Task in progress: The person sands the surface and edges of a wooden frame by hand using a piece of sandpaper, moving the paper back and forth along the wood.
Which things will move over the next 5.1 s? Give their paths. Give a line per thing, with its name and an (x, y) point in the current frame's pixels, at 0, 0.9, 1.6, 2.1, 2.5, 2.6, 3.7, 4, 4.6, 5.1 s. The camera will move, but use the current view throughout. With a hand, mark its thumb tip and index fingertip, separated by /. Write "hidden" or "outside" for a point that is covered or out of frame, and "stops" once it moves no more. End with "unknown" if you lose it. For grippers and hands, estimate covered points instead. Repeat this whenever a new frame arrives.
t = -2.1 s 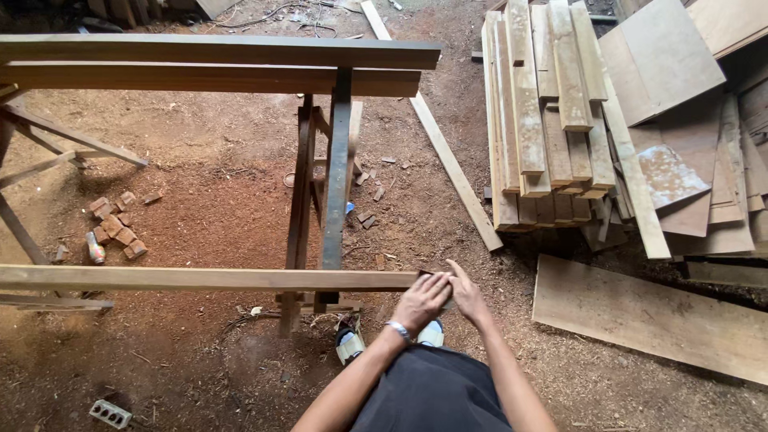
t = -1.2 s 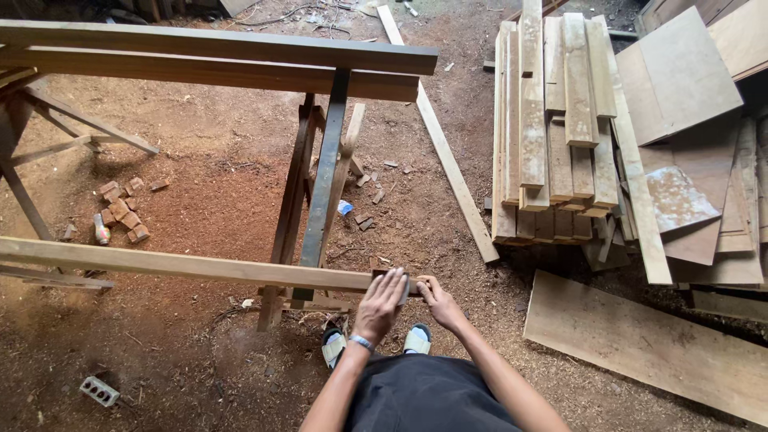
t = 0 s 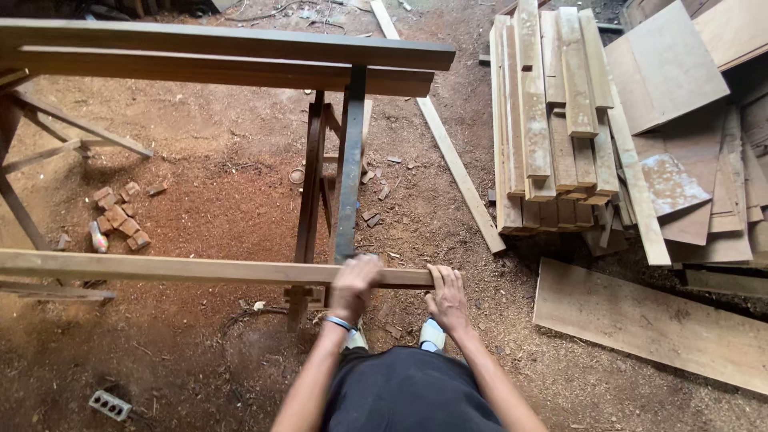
dark piece of sandpaper: (362, 269) (322, 259) (349, 266) (340, 271) (316, 263) (336, 271) (318, 269) (302, 256) (328, 262) (315, 266)
left hand: (373, 269)/(376, 266) (344, 274)/(345, 256) (349, 280)/(358, 263) (341, 281)/(345, 263) (319, 271)/(323, 252) (338, 284)/(343, 264) (322, 283)/(330, 264) (312, 266)/(318, 249) (331, 272)/(335, 255) (320, 280)/(321, 260)
right hand: (428, 295)/(431, 264) (420, 290)/(428, 261) (380, 292)/(384, 256) (381, 299)/(386, 260) (384, 302)/(386, 260) (380, 298)/(383, 259) (380, 293)/(386, 259) (378, 289)/(385, 257) (380, 292)/(385, 256) (385, 292)/(387, 256)

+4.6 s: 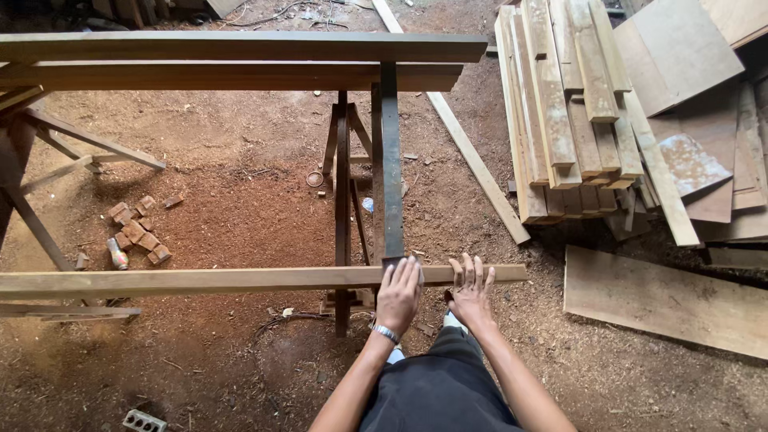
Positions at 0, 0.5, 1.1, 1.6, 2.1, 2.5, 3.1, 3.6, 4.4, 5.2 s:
dark piece of sandpaper: (401, 269) (389, 274) (353, 268) (327, 272) (358, 269) (381, 268) (361, 279) (332, 272) (246, 256) (310, 259)
left hand: (404, 280)/(406, 262) (395, 288)/(395, 268) (359, 276)/(361, 256) (341, 276)/(342, 259) (366, 279)/(367, 260) (396, 279)/(394, 259) (360, 290)/(369, 272) (321, 290)/(332, 268) (277, 260)/(270, 244) (306, 270)/(314, 250)
right hand: (448, 295)/(454, 259) (453, 295)/(456, 259) (451, 295)/(454, 258) (454, 295)/(456, 256) (454, 298)/(453, 257) (449, 298)/(449, 257) (390, 298)/(403, 257) (382, 281)/(396, 258) (391, 271)/(406, 258) (392, 263)/(407, 254)

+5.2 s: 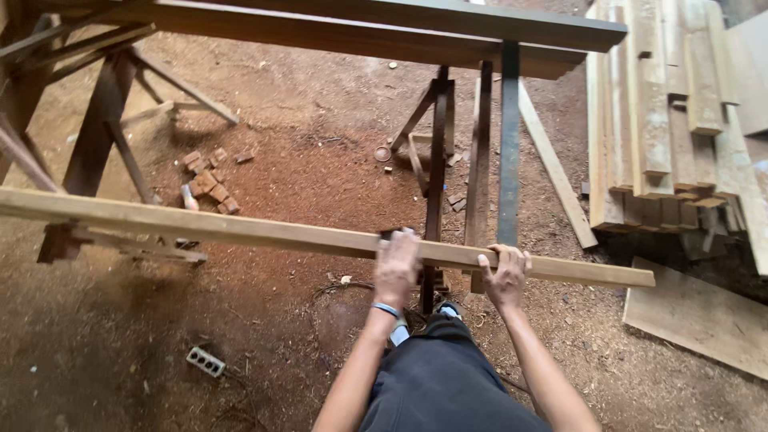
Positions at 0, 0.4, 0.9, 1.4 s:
dark piece of sandpaper: (397, 240) (302, 227) (329, 224) (376, 239)
left hand: (393, 250)/(402, 232) (333, 228)/(326, 213) (353, 236)/(354, 218) (384, 248)/(386, 232)
right hand: (478, 257)/(492, 249) (480, 256)/(492, 248) (452, 253)/(466, 241) (404, 284)/(417, 234)

